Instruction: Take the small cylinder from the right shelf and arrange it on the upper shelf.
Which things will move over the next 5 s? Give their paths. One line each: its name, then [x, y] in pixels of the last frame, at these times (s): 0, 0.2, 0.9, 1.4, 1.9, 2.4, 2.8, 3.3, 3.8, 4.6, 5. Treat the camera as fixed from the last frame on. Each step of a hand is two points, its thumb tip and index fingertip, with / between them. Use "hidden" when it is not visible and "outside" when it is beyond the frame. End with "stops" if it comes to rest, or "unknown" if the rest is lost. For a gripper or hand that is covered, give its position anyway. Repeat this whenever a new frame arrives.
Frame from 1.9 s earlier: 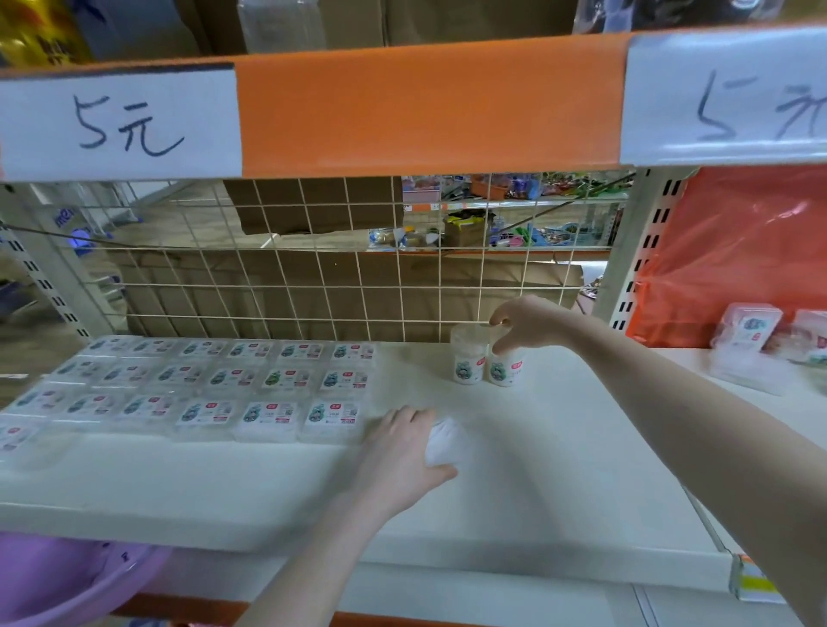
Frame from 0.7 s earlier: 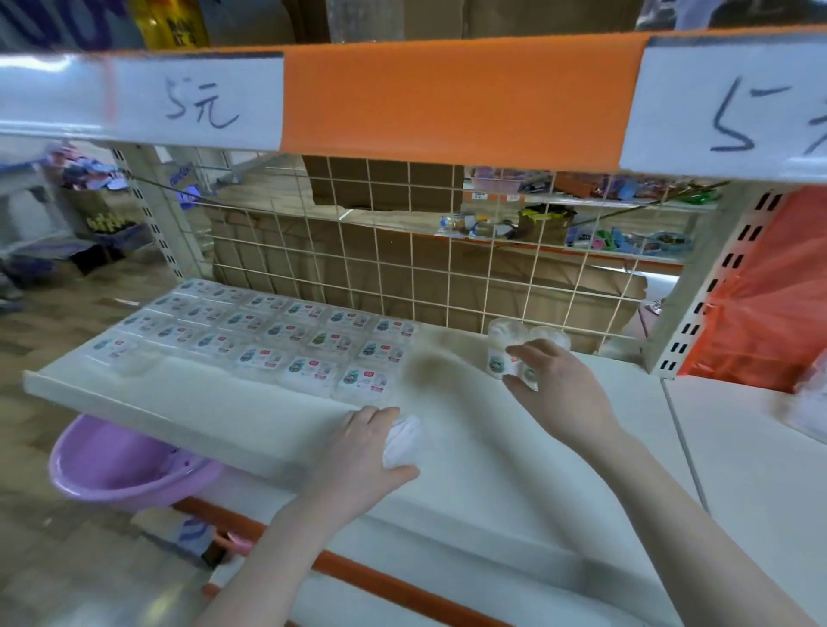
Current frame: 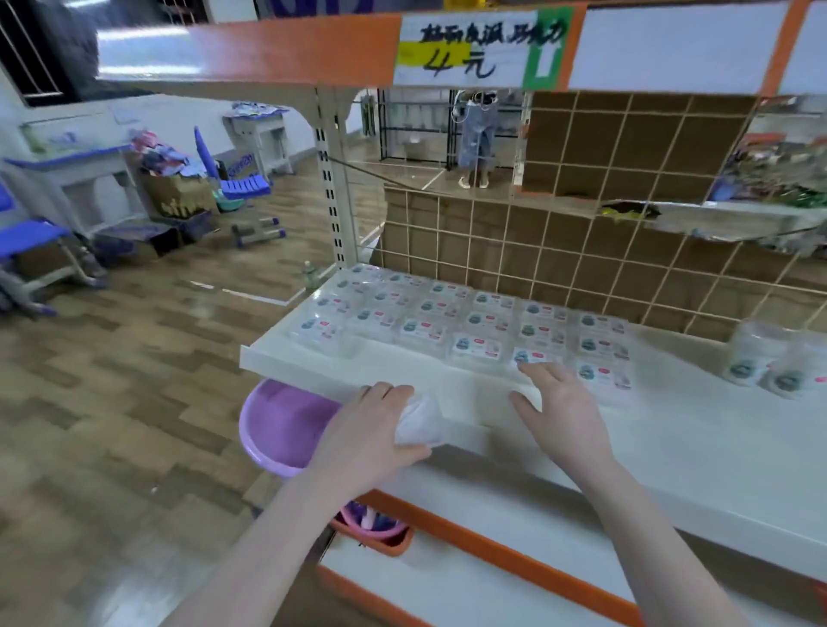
clear flat plastic box: [417, 420] [399, 388] [401, 318] [397, 317] [381, 306] [390, 302] [380, 305] [367, 336] [362, 345] [351, 339] [348, 340]
left hand: [434, 438]/[417, 375] [412, 406]/[398, 349] [408, 333]/[407, 294] [399, 329]/[407, 305] [393, 291]/[402, 290] [396, 321]/[405, 281] [384, 320]/[403, 285] [370, 350]/[393, 313] [365, 354]/[383, 327] [362, 357]/[372, 322] [450, 379]/[453, 340]
right hand: [516, 395]/[520, 366] [494, 371]/[498, 350] [463, 331]/[470, 319] [465, 337]/[472, 330] [465, 331]/[471, 320] [464, 332]/[471, 324] [466, 332]/[472, 322] [467, 332]/[473, 322] [467, 330]/[471, 320] [502, 381]/[524, 366] [619, 458]/[647, 445]

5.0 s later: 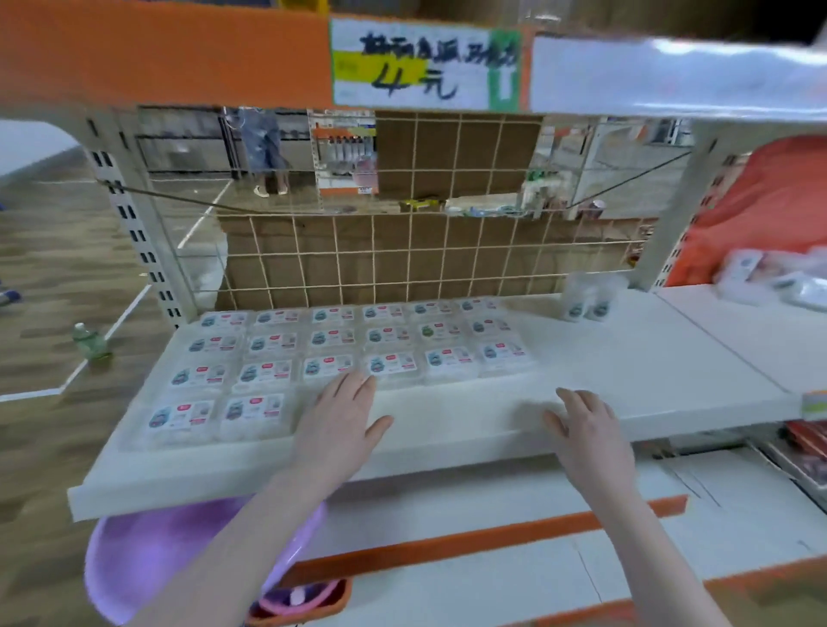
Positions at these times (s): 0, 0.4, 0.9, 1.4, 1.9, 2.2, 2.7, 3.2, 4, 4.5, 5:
clear flat plastic box: [747, 295] [747, 295] [747, 295] [747, 295] [747, 295] [750, 299] [767, 324] [755, 320] [767, 352] [686, 411] [557, 465]
clear flat plastic box: hidden outside outside outside outside [822, 295] [812, 304] [808, 309] [821, 338] [760, 375] [628, 409]
left hand: [392, 408]/[376, 367] [647, 410]/[621, 362] [823, 378]/[800, 337] outside/[813, 287] [787, 301]/[761, 277] [782, 308]/[757, 281] [800, 330]/[773, 301] [793, 330]/[751, 306] [803, 362]/[773, 331] [733, 432]/[694, 380] [592, 496]/[557, 431]
right hand: [551, 415]/[562, 395] [774, 442]/[787, 423] outside outside outside outside/[826, 286] outside/[811, 301] [819, 312]/[811, 301] outside/[813, 322] [772, 385]/[754, 358] [641, 418]/[618, 383]

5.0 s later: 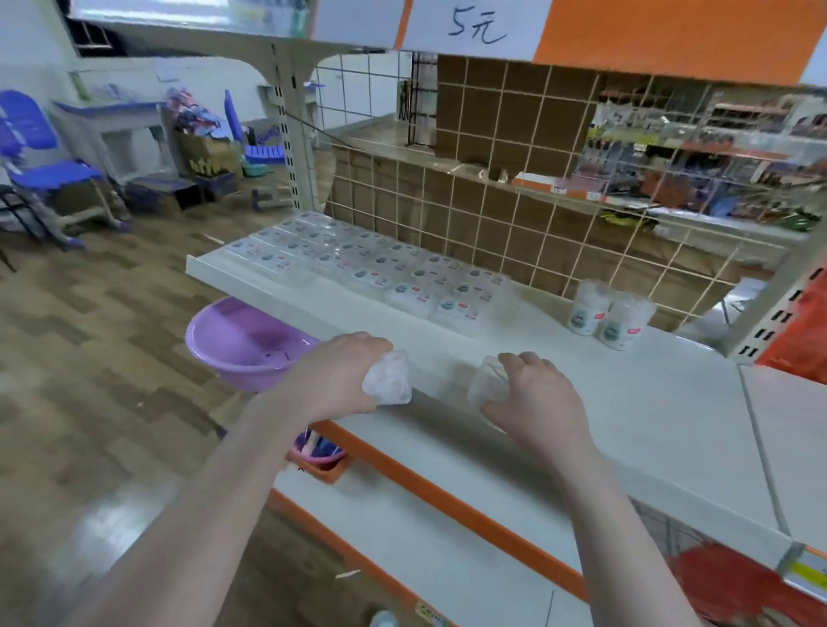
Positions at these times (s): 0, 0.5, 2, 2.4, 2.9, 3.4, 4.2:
clear flat plastic box: [388, 378] [293, 294] [287, 256] [300, 261] [301, 268] [295, 268] [285, 263]
clear flat plastic box: [490, 384] [361, 270] [262, 232] [290, 257] [302, 273] [287, 263] [261, 242]
left hand: [374, 395]/[393, 346] [273, 297]/[291, 255] [253, 248]/[282, 223] [267, 255]/[295, 227] [268, 263]/[298, 239] [264, 261]/[295, 232] [253, 256]/[285, 225]
right hand: [485, 391]/[498, 359] [369, 287]/[381, 265] [293, 271]/[315, 244] [319, 301]/[351, 269] [329, 315]/[373, 288] [325, 306]/[351, 281] [312, 286]/[323, 272]

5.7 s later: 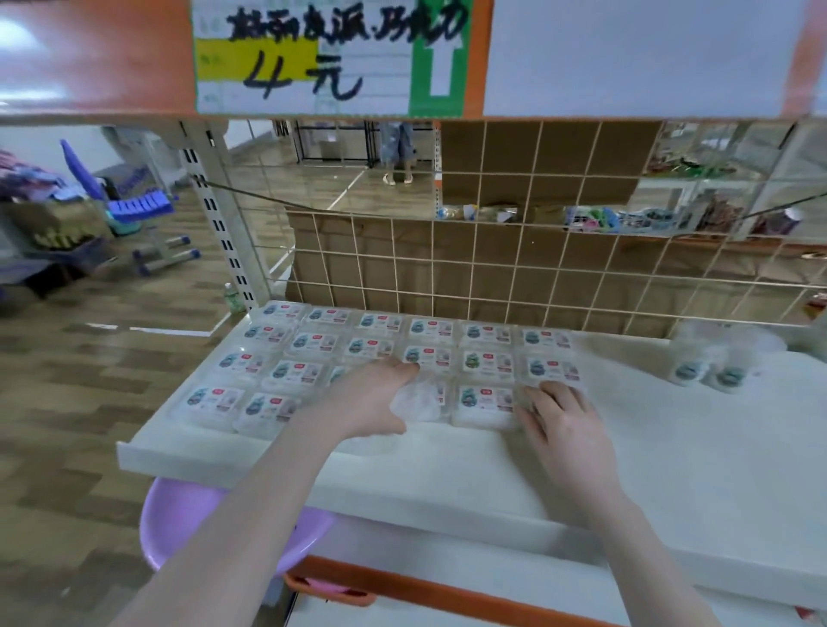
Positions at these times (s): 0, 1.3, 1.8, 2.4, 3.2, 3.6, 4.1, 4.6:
clear flat plastic box: [416, 399] [407, 373] [410, 370] [405, 384] [412, 392] [417, 394] [420, 433] [415, 435]
left hand: [400, 424]/[412, 371] [411, 375]/[420, 335] [412, 386]/[403, 341] [374, 397]/[436, 349] [406, 419]/[430, 346] [406, 411]/[445, 365] [432, 460]/[440, 392] [427, 455]/[434, 397]

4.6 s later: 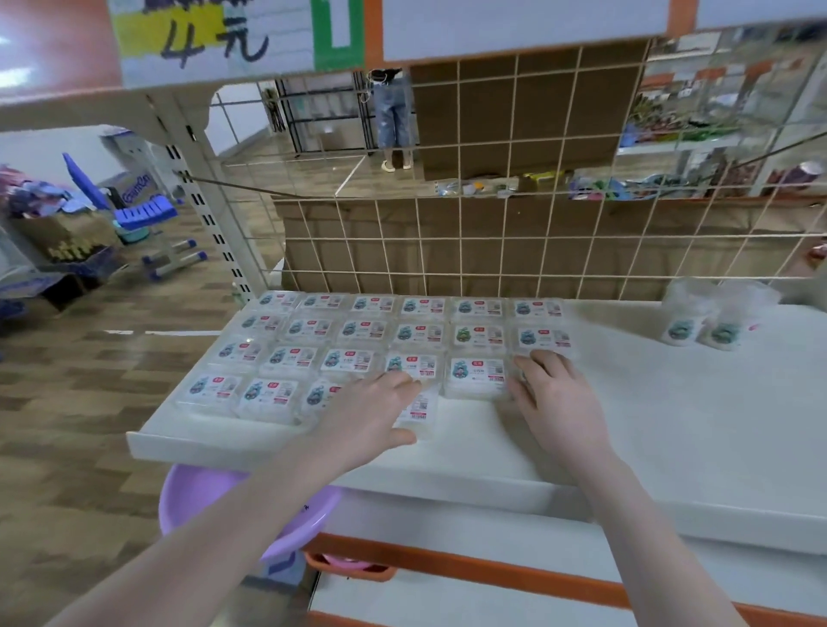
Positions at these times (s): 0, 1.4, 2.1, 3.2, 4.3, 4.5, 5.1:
left hand: [421, 427]/[426, 371] outside outside outside outside outside outside
right hand: [517, 385]/[522, 373] outside outside outside outside outside outside

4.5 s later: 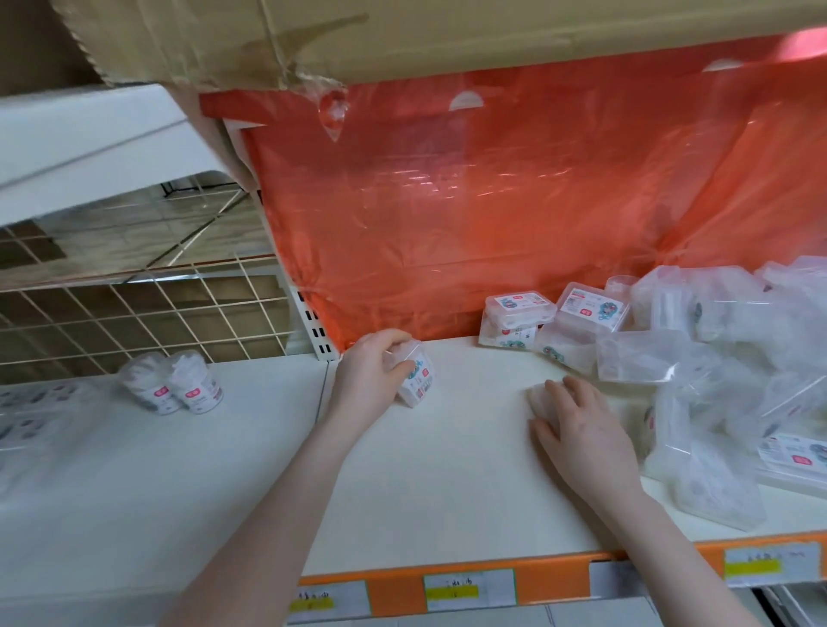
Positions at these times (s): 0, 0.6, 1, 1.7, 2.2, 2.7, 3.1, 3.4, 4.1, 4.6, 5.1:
clear flat plastic box: [411, 372] [398, 405] [403, 409] [406, 440] [307, 505] outside outside outside outside outside outside
clear flat plastic box: [545, 403] [528, 405] [526, 405] [538, 411] [446, 453] [159, 574] outside outside outside outside outside
left hand: [407, 361]/[414, 338] [371, 397]/[366, 380] [399, 406]/[388, 374] [415, 457]/[407, 413] [326, 527]/[302, 461] outside outside outside outside outside outside
right hand: [544, 434]/[553, 405] [529, 436]/[538, 408] [527, 430]/[536, 400] [533, 427]/[552, 378] [445, 470]/[450, 421] [145, 613]/[172, 537] outside outside outside outside outside

